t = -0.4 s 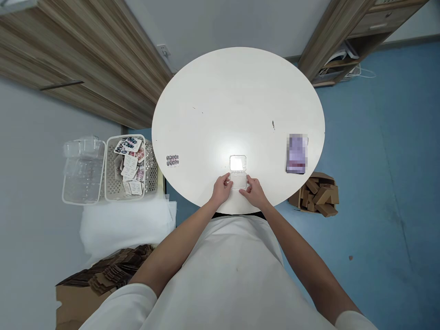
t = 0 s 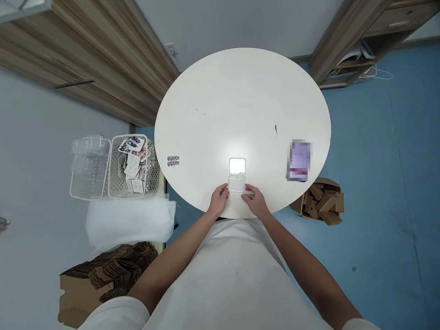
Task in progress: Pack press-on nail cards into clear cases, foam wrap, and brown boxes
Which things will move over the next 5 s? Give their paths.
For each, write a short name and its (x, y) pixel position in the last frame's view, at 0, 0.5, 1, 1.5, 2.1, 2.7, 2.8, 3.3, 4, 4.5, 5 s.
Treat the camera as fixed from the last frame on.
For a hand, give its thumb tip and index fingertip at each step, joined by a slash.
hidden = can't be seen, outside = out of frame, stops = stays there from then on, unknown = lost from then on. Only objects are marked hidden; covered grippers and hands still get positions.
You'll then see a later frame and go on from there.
clear plastic hinged case: (237, 177) (236, 168) stops
card of purple press-on nails: (173, 161) (173, 161) (173, 161) (173, 161) (176, 163) (185, 168) (192, 172) (234, 180) (236, 176) stops
left hand: (226, 191)/(227, 184) (227, 184)/(228, 178) (223, 188)/(223, 181) (171, 172)/(166, 163) (173, 170)/(170, 158) (182, 177)/(179, 162) (189, 180)/(187, 163) (228, 189)/(228, 173) (230, 184)/(231, 169) (230, 184)/(231, 168) (231, 185)/(227, 171)
right hand: (243, 196)/(245, 185) (243, 187)/(244, 177) (249, 183)/(249, 180) (190, 177)/(193, 172) (182, 169)/(182, 158) (192, 176)/(190, 157) (199, 179)/(197, 159) (238, 189)/(239, 171) (241, 184)/(240, 168) (240, 184)/(241, 167) (240, 184)/(245, 164)

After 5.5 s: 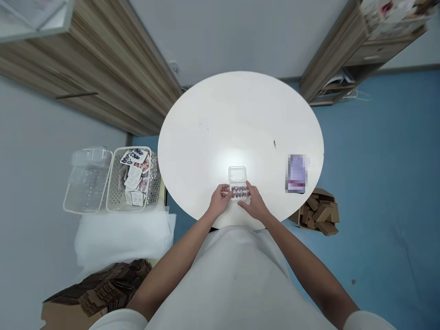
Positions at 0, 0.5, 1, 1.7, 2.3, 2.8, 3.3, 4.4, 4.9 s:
clear plastic hinged case: (239, 185) (230, 196) (224, 212) (221, 222) (224, 229) (225, 221) (240, 213) (246, 206) (222, 198)
card of purple press-on nails: (239, 192) (230, 207) (222, 224) (219, 232) (223, 231) (225, 223) (240, 213) (246, 206) (222, 198)
left hand: (231, 192)/(229, 187) (218, 203)/(220, 199) (212, 220)/(215, 213) (208, 227)/(216, 220) (212, 225)/(217, 220) (214, 221)/(219, 214) (235, 228)/(236, 224) (243, 223)/(237, 203) (218, 210)/(212, 195)
right hand: (240, 202)/(246, 181) (232, 214)/(240, 192) (238, 214)/(234, 204) (230, 224)/(232, 217) (235, 230)/(234, 220) (232, 233)/(237, 216) (248, 222)/(251, 206) (255, 211)/(256, 194) (229, 213)/(232, 188)

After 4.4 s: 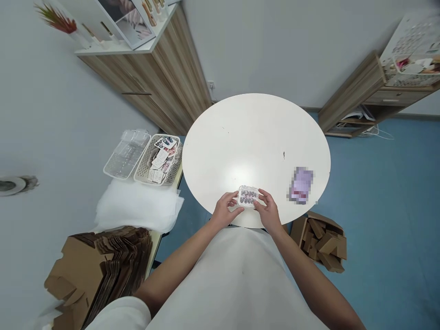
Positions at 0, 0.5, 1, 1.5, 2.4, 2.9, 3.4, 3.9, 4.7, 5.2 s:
clear plastic hinged case: (248, 196) (229, 185) (197, 170) (193, 166) (191, 161) stops
card of purple press-on nails: (248, 196) (229, 185) (197, 170) (193, 166) (191, 161) stops
white foam wrap sheet: (139, 205) (139, 205) (139, 205) (139, 205) (139, 205) (139, 205) (139, 205) (139, 205) (126, 206) (126, 206)
left hand: (243, 208)/(240, 191) (223, 195)/(221, 182) (192, 179)/(189, 167) (189, 174)/(187, 164) (189, 171)/(184, 160) (190, 190)/(191, 182) (168, 219)/(168, 210) (143, 248)/(143, 237) (141, 199)/(143, 204) (146, 201)/(149, 203)
right hand: (255, 201)/(259, 190) (232, 199)/(239, 179) (203, 178)/(204, 164) (197, 173)/(197, 161) (190, 177)/(196, 161) (193, 193)/(197, 178) (184, 212)/(181, 205) (147, 244)/(146, 239) (150, 202)/(147, 194) (146, 213)/(138, 208)

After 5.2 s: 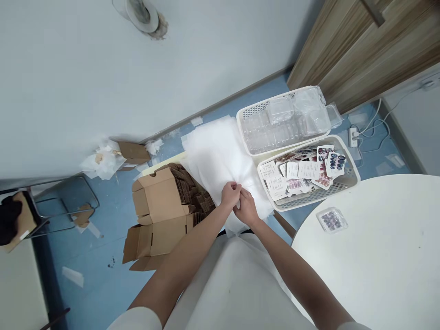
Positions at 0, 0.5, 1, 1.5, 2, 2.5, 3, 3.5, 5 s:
white foam wrap sheet: (221, 168) (222, 167) (224, 172) (223, 173) (223, 176) (229, 182) (234, 200) (276, 260) (343, 269)
left hand: (240, 185)/(238, 185) (235, 185)/(236, 188) (229, 195)/(230, 197) (229, 197)/(229, 200) (224, 190)/(222, 190) (229, 202)/(222, 191) (231, 211)/(218, 192) (277, 247)/(278, 235) (336, 305)/(352, 294)
right hand: (235, 204)/(232, 188) (244, 199)/(246, 185) (244, 187)/(242, 180) (246, 188)/(241, 186) (239, 194)/(232, 192) (250, 201)/(242, 189) (260, 257)/(252, 234) unknown

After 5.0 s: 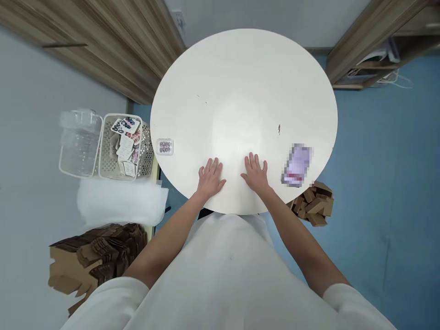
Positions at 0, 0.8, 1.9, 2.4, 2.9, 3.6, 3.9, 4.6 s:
clear plastic hinged case: (164, 147) (164, 147) (179, 150) (227, 175) (232, 176) (226, 189) stops
card of purple press-on nails: (164, 147) (164, 147) (179, 150) (227, 175) (232, 177) (226, 190) stops
white foam wrap sheet: (234, 151) (234, 151) (234, 151) (234, 151) (234, 151) (235, 156) (238, 159) (235, 155)
left hand: (224, 179)/(222, 163) (193, 172)/(189, 160) (175, 164)/(175, 151) (218, 185)/(222, 173) (224, 188)/(225, 175) (212, 200)/(216, 197) (209, 198)/(214, 198) (211, 188)/(215, 183)
right hand: (242, 173)/(245, 159) (219, 176)/(215, 167) (184, 167)/(186, 154) (232, 190)/(233, 177) (236, 193)/(234, 182) (233, 200)/(232, 200) (232, 211)/(236, 204) (240, 193)/(239, 193)

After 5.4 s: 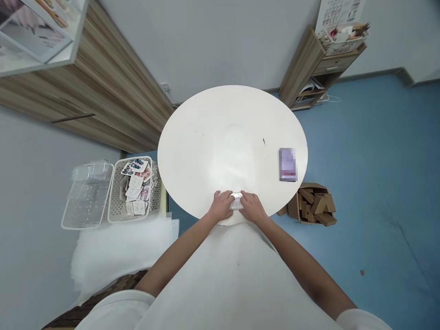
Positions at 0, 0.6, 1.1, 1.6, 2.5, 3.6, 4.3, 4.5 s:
clear plastic hinged case: (236, 200) (235, 213) (235, 197) (232, 195) (234, 208) (232, 189) (232, 202) (232, 196)
white foam wrap sheet: (234, 172) (235, 175) (232, 170) (231, 172) (233, 179) (230, 176) (230, 184) (230, 181)
left hand: (230, 212)/(236, 203) (231, 219)/(234, 209) (229, 198)/(232, 194) (218, 194)/(217, 194) (232, 213)/(232, 205) (215, 190)/(213, 186) (229, 208)/(230, 199) (227, 200)/(227, 195)
right hand: (242, 210)/(239, 204) (240, 217)/(240, 211) (241, 198)/(240, 193) (249, 190)/(246, 186) (241, 211)/(239, 204) (249, 190)/(248, 180) (240, 209)/(237, 200) (239, 201)/(238, 196)

